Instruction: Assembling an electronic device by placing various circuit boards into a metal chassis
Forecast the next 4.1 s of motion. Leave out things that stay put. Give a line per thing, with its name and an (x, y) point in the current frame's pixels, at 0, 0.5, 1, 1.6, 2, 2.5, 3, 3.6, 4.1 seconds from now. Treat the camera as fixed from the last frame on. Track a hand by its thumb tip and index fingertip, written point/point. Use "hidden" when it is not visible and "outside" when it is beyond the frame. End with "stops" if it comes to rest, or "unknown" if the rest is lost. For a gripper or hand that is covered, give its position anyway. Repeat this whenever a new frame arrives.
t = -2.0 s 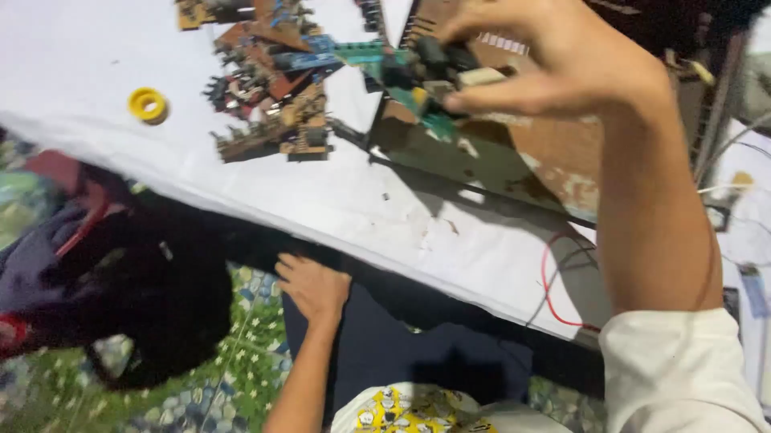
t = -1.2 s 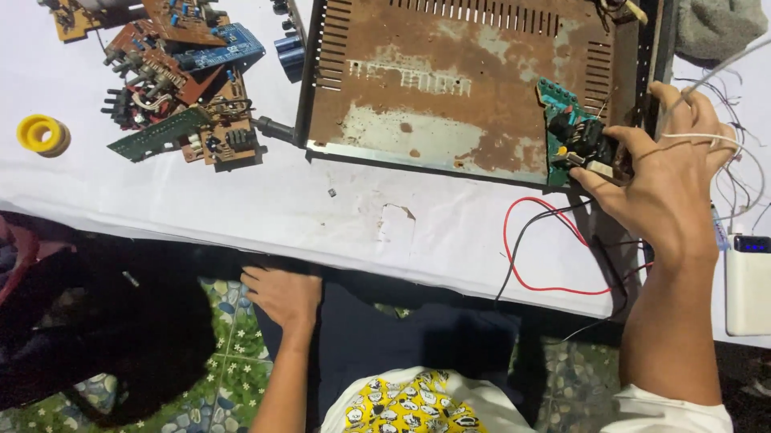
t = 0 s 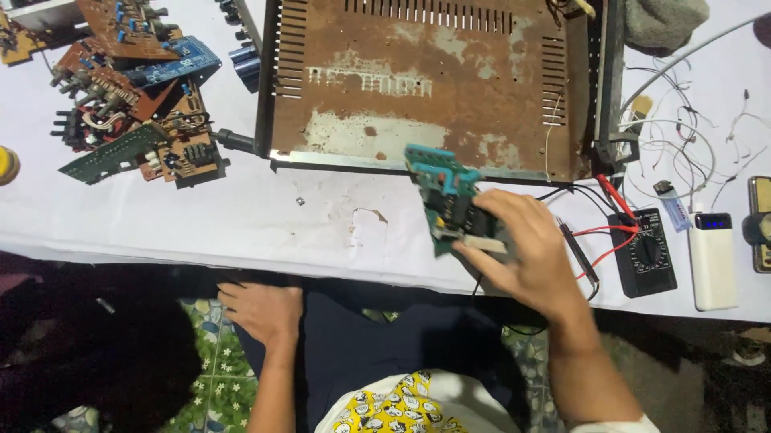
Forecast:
teal green circuit board with white resistor: (452, 202) (427, 199) stops
thin bare wire: (549, 135) (553, 137) (548, 137) (459, 236) (386, 317) hidden hidden hidden hidden
left hand: (272, 286)/(239, 281) (273, 286)/(240, 280) (280, 282)/(238, 282) (284, 296)/(237, 291) (357, 320)/(355, 287) (399, 340)/(403, 328) (420, 357)/(435, 357) (398, 382)/(392, 397) (394, 432)/outside
right hand: (462, 243)/(474, 201) (542, 174)/(559, 168) (551, 173)/(556, 183) (556, 265)/(549, 258) (431, 356)/(434, 354) (430, 339)/(426, 302) (428, 350)/(413, 320) (417, 381)/(413, 374) (432, 402)/(430, 396)

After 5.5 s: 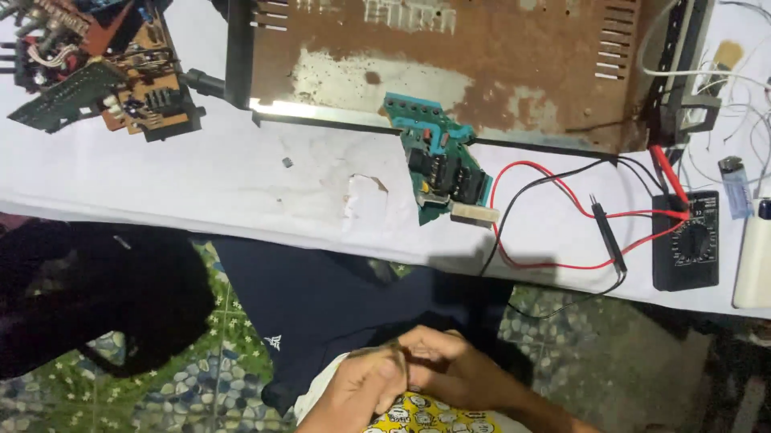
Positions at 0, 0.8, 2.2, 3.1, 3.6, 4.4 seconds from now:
teal green circuit board with white resistor: (438, 161) (438, 161) (438, 161) (587, 66) (583, 19) (587, 58)
left hand: (391, 361)/(387, 398) (407, 354)/(407, 355) (282, 263)/(244, 255) (290, 245)/(228, 248) stops
right hand: (404, 376)/(396, 363) (436, 362)/(440, 356) unknown

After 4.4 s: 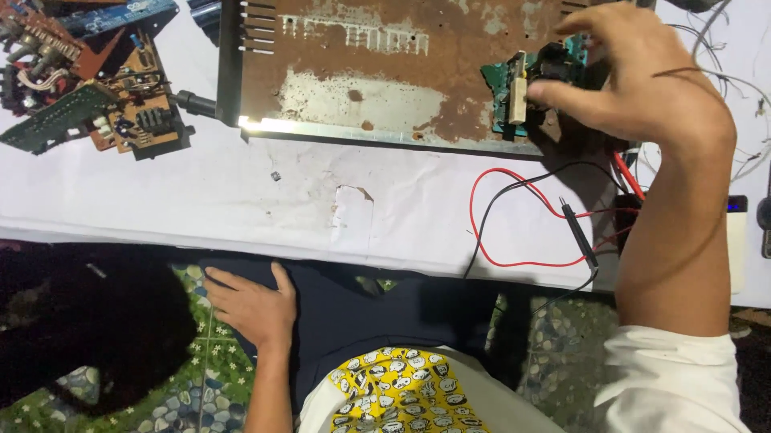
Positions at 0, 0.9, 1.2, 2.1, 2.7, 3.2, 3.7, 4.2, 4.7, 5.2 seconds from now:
teal green circuit board with white resistor: (536, 84) (536, 98) (539, 92) (533, 95) (519, 96) (518, 92) (524, 92) (532, 105) stops
right hand: (543, 91)/(570, 32) (555, 121)/(545, 65) (595, 116)/(598, 31) (536, 119)/(550, 63) (552, 127)/(531, 80) (538, 126)/(544, 61) (530, 87)/(545, 67) (535, 78)/(560, 70) (539, 79)/(567, 72) (567, 88)/(566, 66)

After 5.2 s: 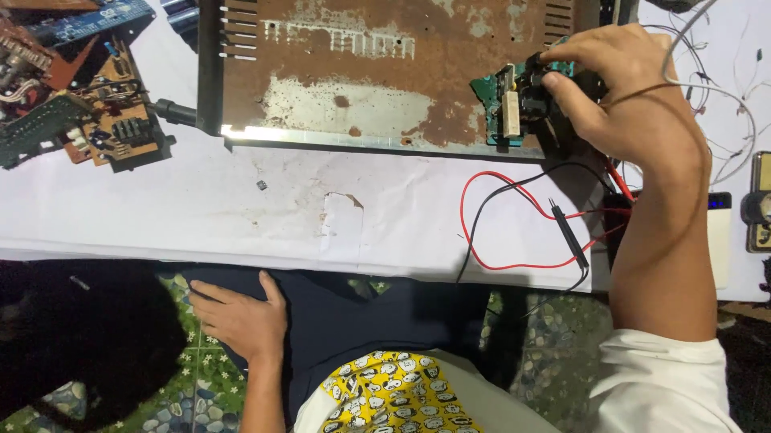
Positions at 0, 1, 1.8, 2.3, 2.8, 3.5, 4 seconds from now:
teal green circuit board with white resistor: (523, 102) (527, 98) (504, 100) stops
brown circuit board with blue capacitors: hidden hidden hidden outside outside outside (27, 40)
left hand: (261, 275)/(198, 285) (262, 276)/(197, 286) (258, 276)/(188, 284) (255, 274)/(185, 281) (264, 271)/(196, 274) (260, 268)/(190, 272) (259, 268)/(187, 272)
right hand: (553, 85)/(552, 64) (553, 134)/(552, 73) (318, 411)/(325, 369) (80, 44)/outside unknown

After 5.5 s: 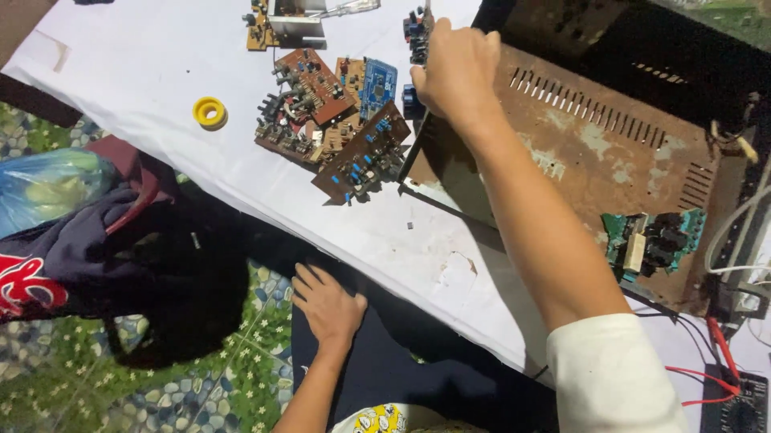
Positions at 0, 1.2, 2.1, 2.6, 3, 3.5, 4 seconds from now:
orange circuit board with large capacitors: (417, 66) (535, 121) (538, 134) (543, 160) (549, 149) (541, 131) (514, 99)
right hand: (423, 65)/(445, 49) (551, 151)/(560, 147) (548, 173)/(530, 116) (546, 203)/(547, 121) (538, 180)/(572, 124) (519, 161)/(541, 106) (495, 128)/(520, 81)

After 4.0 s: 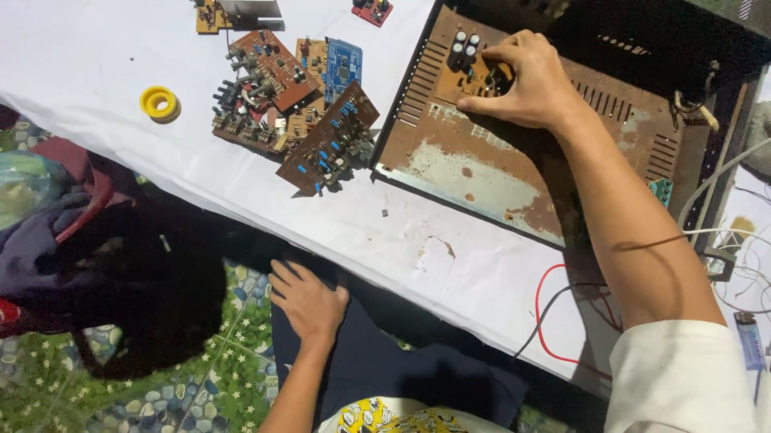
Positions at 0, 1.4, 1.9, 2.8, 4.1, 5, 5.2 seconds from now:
brown circuit board with blue capacitors: (330, 144) (330, 144) (330, 144) (326, 158) (356, 189) (466, 157) (463, 156)
orange circuit board with large capacitors: (482, 75) (479, 81) (475, 82) (478, 91) stops
right hand: (464, 106)/(487, 54) (479, 120)/(487, 58) (477, 120)/(487, 54) (347, 132)/(330, 116) (384, 187)/(368, 162) (486, 188)/(492, 150) (481, 189)/(481, 149)

